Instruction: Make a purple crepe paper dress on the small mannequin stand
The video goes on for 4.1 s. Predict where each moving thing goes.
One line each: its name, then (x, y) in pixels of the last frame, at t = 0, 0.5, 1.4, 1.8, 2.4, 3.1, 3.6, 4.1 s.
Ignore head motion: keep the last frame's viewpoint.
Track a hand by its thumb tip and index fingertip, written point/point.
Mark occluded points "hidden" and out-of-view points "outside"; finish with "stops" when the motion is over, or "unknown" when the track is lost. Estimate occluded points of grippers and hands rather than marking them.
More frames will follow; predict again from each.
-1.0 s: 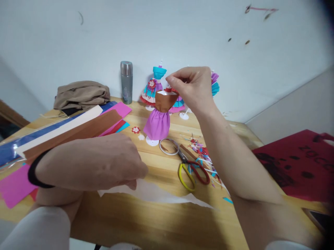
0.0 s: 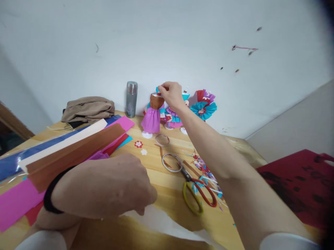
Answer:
pale pink crepe paper strip: (155, 190) (152, 180) (162, 162) (158, 160) (165, 184) (169, 170) stops
right hand: (159, 87)/(158, 92) (164, 89)/(161, 82) (188, 169)/(190, 175) (184, 169)/(192, 177) (177, 177)/(185, 186) (188, 166)/(191, 164) (188, 161)/(191, 163) (191, 157)/(187, 156)

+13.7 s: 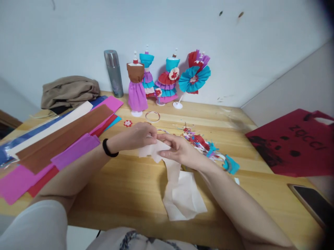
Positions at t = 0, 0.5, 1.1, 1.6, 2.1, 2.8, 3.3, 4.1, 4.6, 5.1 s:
pale pink crepe paper strip: (176, 181) (189, 176) (205, 169) (202, 173) (206, 175) (190, 174) (192, 177) (180, 174) stops
thin roll of white tape: (164, 139) (164, 139) (161, 136) (169, 128) (171, 123) (168, 123) (157, 109) (171, 124) stops
left hand: (156, 141)/(151, 144) (158, 136)/(157, 139) (159, 143)/(157, 147) (162, 133)/(161, 136) (163, 131)/(160, 131) (161, 126)/(157, 126) (153, 116)/(149, 115) (164, 131)/(162, 134) (162, 132)/(163, 134) (161, 131)/(162, 133)

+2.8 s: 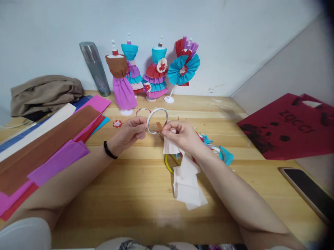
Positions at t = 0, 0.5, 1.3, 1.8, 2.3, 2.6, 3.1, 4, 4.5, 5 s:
pale pink crepe paper strip: (185, 172) (187, 176) (175, 176) (175, 176) (175, 176) (174, 178) (173, 178) (177, 181) stops
thin roll of white tape: (157, 121) (144, 107) (160, 123) (161, 123) (161, 124) (161, 126) (163, 127) (164, 132) (155, 142) (154, 143)
left hand: (149, 126)/(146, 126) (140, 115)/(136, 115) (154, 130)/(153, 133) (152, 131)/(154, 133) (151, 130)/(153, 133) (154, 131)/(153, 135) (156, 134)/(154, 135) (151, 130)/(156, 124) (156, 144)/(156, 145) (151, 143)/(147, 148)
right hand: (161, 132)/(163, 135) (175, 125)/(167, 121) (161, 128)/(159, 129) (164, 127)/(166, 138) (169, 121)/(158, 131) (163, 127)/(157, 129) (162, 127)/(157, 131) (157, 144)/(167, 149) (161, 149)/(165, 156) (156, 149)/(156, 147)

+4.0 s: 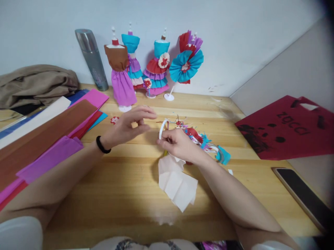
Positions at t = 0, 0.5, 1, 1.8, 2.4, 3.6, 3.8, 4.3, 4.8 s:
pale pink crepe paper strip: (175, 180) (176, 183) (176, 181) (170, 176) (172, 186) (166, 186) stops
thin roll of white tape: (164, 130) (155, 141) (154, 141) (154, 123) (142, 149) (138, 151) (138, 152) (138, 150) (136, 146)
left hand: (152, 127)/(157, 122) (156, 142)/(156, 143) (151, 141)/(147, 146) (153, 124)/(147, 131) (136, 153)/(134, 157) (140, 159)/(136, 162) (140, 159)/(136, 162) (139, 157)/(138, 161) (137, 155)/(137, 158)
right hand: (157, 142)/(168, 148) (161, 148)/(165, 155) (156, 148)/(156, 145) (168, 138)/(161, 122) (142, 168)/(148, 168) (140, 156)/(141, 158) (139, 156)/(141, 158) (141, 154)/(142, 156) (142, 153)/(139, 146)

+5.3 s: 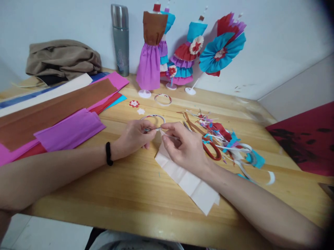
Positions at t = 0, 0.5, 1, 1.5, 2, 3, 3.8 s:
left hand: (155, 133)/(158, 136) (157, 130)/(156, 133) (159, 129)/(158, 136) (163, 134)/(164, 135) (160, 131)/(161, 135) (159, 134)/(162, 138) (161, 137)/(163, 137)
right hand: (165, 137)/(159, 131) (164, 134)/(164, 132) (166, 131)/(167, 129) (166, 128)/(167, 126) (165, 132)/(166, 131) (167, 133)/(161, 130) (166, 134)/(161, 133)

